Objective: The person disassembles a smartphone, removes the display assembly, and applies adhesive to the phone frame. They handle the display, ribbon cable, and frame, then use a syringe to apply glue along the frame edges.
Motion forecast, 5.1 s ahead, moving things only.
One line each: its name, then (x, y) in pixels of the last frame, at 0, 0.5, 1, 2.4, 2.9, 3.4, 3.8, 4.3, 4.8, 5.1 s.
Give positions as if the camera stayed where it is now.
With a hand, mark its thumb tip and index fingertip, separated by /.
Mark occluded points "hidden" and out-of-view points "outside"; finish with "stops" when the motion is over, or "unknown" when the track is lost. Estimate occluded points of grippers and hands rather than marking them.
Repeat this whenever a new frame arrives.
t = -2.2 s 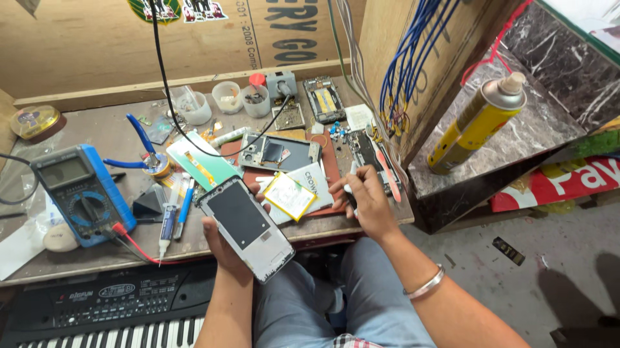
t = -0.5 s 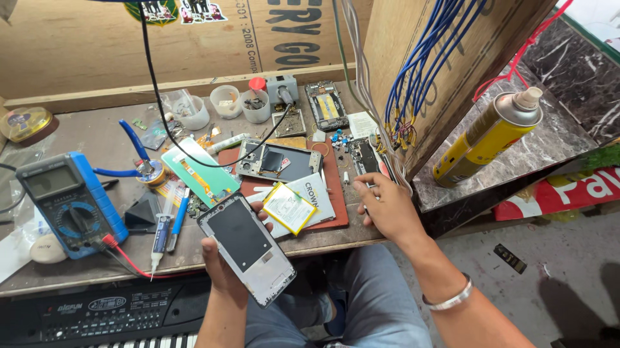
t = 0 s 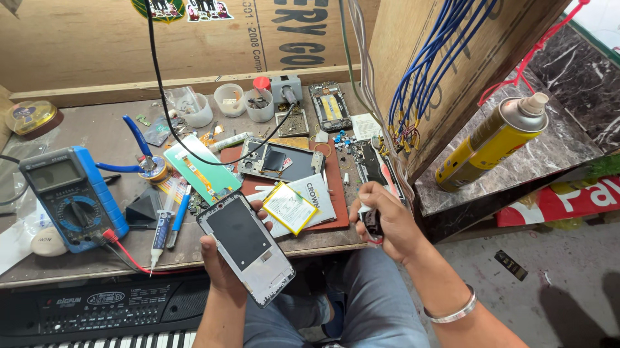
black and silver phone frame: (246, 247) (241, 249) (241, 249) (237, 246) (239, 246) (239, 248) (240, 248) (242, 328) (264, 307) (238, 264)
black and white glue tube: (371, 222) (369, 232) (370, 229) (368, 266) (358, 276) (356, 296) (356, 296) (360, 278) (363, 264) (365, 256)
left hand: (202, 240)/(242, 199) (197, 241)/(239, 202) (196, 241)/(238, 203) (187, 240)/(231, 199) (189, 240)/(233, 199) (187, 240)/(234, 198) (188, 239)/(235, 197) (157, 325)/(249, 264) (192, 299)/(258, 235) (167, 253)/(207, 199)
right hand: (365, 194)/(363, 196) (363, 203)/(361, 210) (368, 193)/(361, 198) (375, 223)/(356, 233) (356, 243)/(355, 250) (332, 297)/(337, 292) (358, 307)/(346, 271) (253, 332)/(232, 323) (305, 288)/(293, 280) (365, 256)/(362, 242)

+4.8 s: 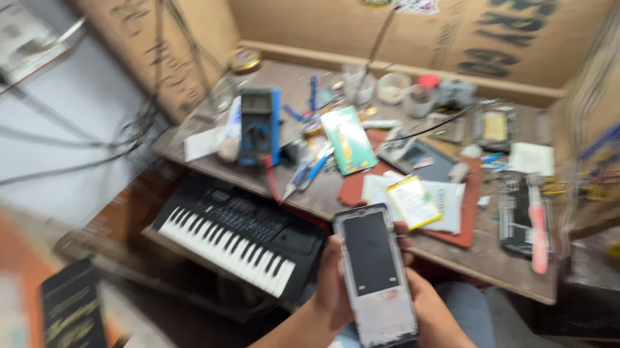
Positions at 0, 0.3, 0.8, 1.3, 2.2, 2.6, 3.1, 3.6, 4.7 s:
black and silver phone frame: (376, 276) (361, 231) (367, 207) (398, 205) (395, 215) (397, 218) (393, 212) (384, 206) (383, 210)
black and white glue tube: (466, 301) (470, 296) (487, 225) (472, 222) (469, 226) (477, 239) (479, 223) (467, 217) (457, 227)
left hand: (328, 236)/(389, 216) (318, 194)/(355, 168) (337, 168)/(378, 153) (371, 171)/(402, 151) (375, 180)/(398, 161) (375, 184)/(400, 163) (370, 179)/(393, 161) (364, 176)/(383, 164) (361, 176)/(387, 169)
right hand: (394, 289)/(383, 277) (471, 295)/(471, 280) (516, 238)/(494, 228) (470, 235)/(468, 217) (458, 235)/(445, 228) (461, 244)/(449, 236) (462, 230)/(459, 220) (446, 226)/(447, 220) (446, 231)/(438, 228)

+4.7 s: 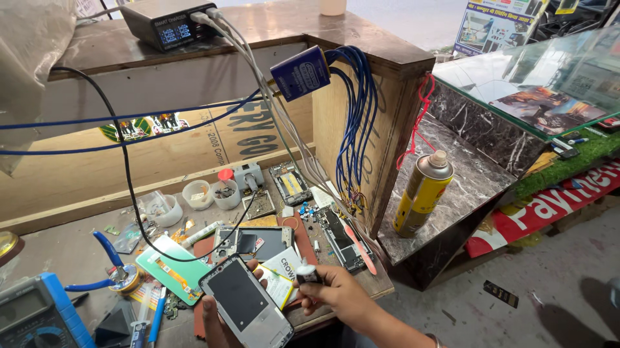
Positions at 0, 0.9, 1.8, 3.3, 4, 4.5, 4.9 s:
black and white glue tube: (308, 276) (301, 296) (315, 265) (319, 233) (318, 265) (317, 260) (269, 311)
right hand: (303, 286)/(297, 287) (308, 290)/(300, 293) (325, 267)/(314, 269) (326, 228)/(327, 229) (324, 266)/(319, 270) (324, 262)/(317, 261) (277, 319)/(258, 292)

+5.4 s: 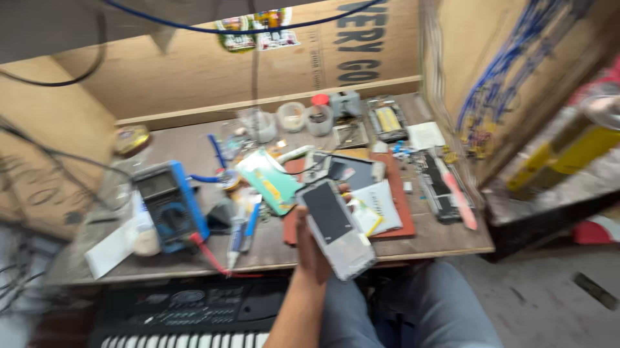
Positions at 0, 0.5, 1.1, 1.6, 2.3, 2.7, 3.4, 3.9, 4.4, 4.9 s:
black and silver phone frame: (336, 228) (338, 229) (347, 226) (349, 230) (347, 228) (347, 229) stops
black and white glue tube: hidden hidden (361, 222) (352, 212) (347, 213) stops
left hand: (296, 208)/(332, 188) (296, 206)/(331, 183) (316, 217)/(322, 174) (315, 220)/(333, 179) (317, 221)/(333, 179) (319, 221)/(335, 180) (321, 221)/(337, 181) (322, 221)/(337, 181) stops

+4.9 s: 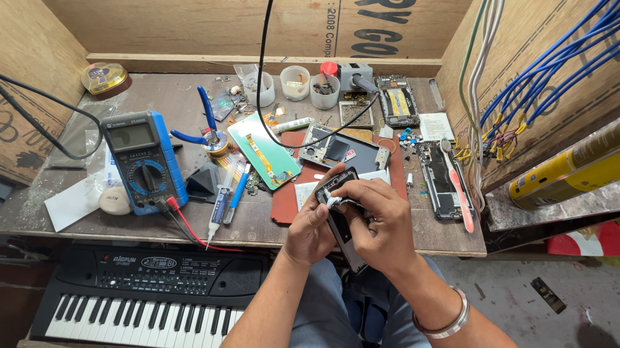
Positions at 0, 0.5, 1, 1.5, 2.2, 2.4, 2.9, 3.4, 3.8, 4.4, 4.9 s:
left hand: (323, 208)/(341, 167) (323, 207)/(341, 167) (324, 207)/(341, 165) (324, 209)/(342, 168) (323, 213)/(341, 168) (320, 214)/(340, 168) (301, 185)/(338, 160) (306, 185)/(344, 161) (309, 185)/(346, 163) stops
right hand: (347, 206)/(340, 192) (348, 204)/(340, 192) (351, 200)/(344, 188) (349, 207)/(342, 193) (346, 209)/(337, 196) (346, 211)/(336, 197) (343, 202)/(341, 183) (344, 200)/(341, 179) (344, 195)/(342, 177) stops

